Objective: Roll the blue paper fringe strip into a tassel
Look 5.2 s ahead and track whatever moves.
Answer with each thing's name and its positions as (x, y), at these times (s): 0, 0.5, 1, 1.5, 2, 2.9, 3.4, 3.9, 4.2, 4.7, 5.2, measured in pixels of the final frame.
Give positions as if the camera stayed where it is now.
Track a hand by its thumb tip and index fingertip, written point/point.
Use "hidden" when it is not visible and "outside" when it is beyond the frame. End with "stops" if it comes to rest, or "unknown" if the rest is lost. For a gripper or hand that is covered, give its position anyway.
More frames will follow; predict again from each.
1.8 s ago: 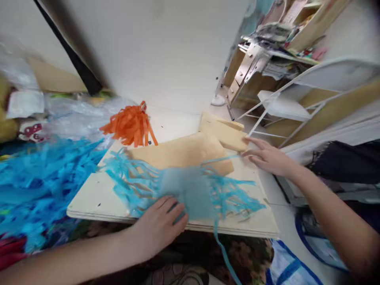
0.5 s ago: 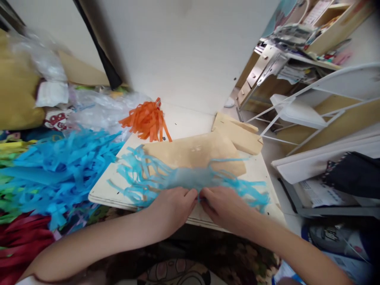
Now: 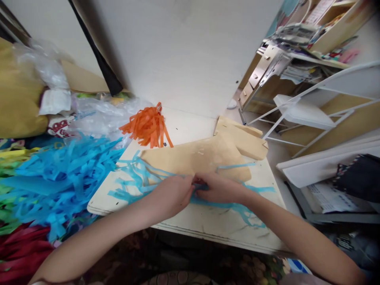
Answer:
blue paper fringe strip: (197, 195) (202, 189) (199, 191) (199, 189) (200, 189) (199, 180) (199, 181) (200, 187) (191, 186) (199, 208) (200, 214)
flat brown paper sheet: (196, 160) (196, 160) (196, 160) (196, 160) (196, 160) (196, 160) (196, 160) (196, 160) (195, 163) (198, 174) (200, 178)
left hand: (193, 185)/(190, 190) (187, 178)/(180, 187) (183, 179)/(177, 187) (184, 175)/(179, 183) (190, 186)/(186, 183) (190, 192)/(188, 175) (191, 192)/(188, 178) (187, 188)/(189, 181) (220, 225)/(217, 191) (192, 232)/(192, 220) (189, 218)/(189, 221)
right hand: (198, 192)/(193, 191) (218, 183)/(225, 191) (215, 183)/(225, 192) (216, 185)/(219, 189) (219, 193)/(215, 193) (211, 191)/(209, 196) (212, 192)/(211, 198) (192, 217)/(208, 180) (200, 219)/(208, 183) (205, 237)/(207, 204) (209, 223)/(209, 228)

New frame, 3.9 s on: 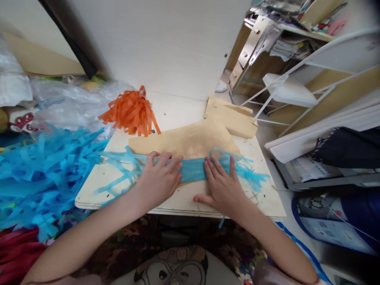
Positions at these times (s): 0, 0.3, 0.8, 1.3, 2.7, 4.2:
blue paper fringe strip: (194, 169) (185, 170) (194, 189) (196, 194) (196, 193) (198, 199)
flat brown paper sheet: (189, 145) (187, 147) (191, 157) (192, 160) (198, 162) (198, 162)
left hand: (180, 172)/(182, 165) (215, 201)/(210, 171) (188, 211)/(188, 200) (185, 199)/(185, 202) (197, 218)/(203, 204) (181, 193)/(171, 203)
right hand: (188, 198)/(201, 163) (195, 198)/(201, 165) (201, 214)/(202, 185) (204, 201)/(205, 206) (208, 212)/(203, 197) (217, 194)/(222, 201)

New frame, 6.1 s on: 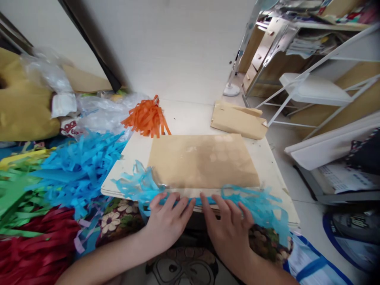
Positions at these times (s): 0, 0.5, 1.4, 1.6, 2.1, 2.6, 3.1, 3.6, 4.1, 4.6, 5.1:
blue paper fringe strip: (198, 201) (196, 199) (201, 198) (195, 197) (202, 197) (203, 196) (205, 194) (199, 192) (201, 206) outside (198, 271)
left hand: (186, 204)/(195, 200) (192, 199)/(193, 196) (188, 192)/(182, 196) (188, 192)/(181, 196) (187, 191)/(182, 196) (188, 188)/(182, 195) (192, 197)/(192, 196) (181, 200)/(192, 194) (184, 209)/(187, 207) outside (196, 244)/(198, 224)
right hand: (208, 207)/(202, 195) (200, 201)/(197, 202) (213, 201)/(218, 205) (204, 199)/(205, 204) (221, 197)/(222, 204) (223, 196)/(222, 203) (219, 211)/(213, 195) (208, 211)/(202, 190) (218, 212)/(214, 203) (240, 284)/outside (203, 237)/(203, 230)

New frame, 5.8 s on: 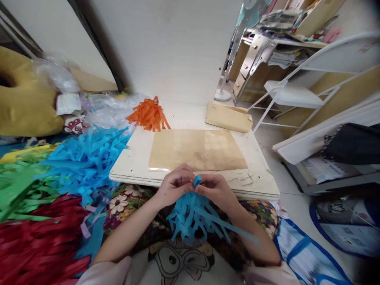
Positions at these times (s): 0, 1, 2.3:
blue paper fringe strip: (194, 207) (219, 225) (175, 220)
left hand: (194, 187)/(196, 181) (196, 210)/(193, 209) (143, 166)/(141, 164)
right hand: (193, 188)/(193, 188) (208, 209)/(209, 212) (173, 208)/(170, 211)

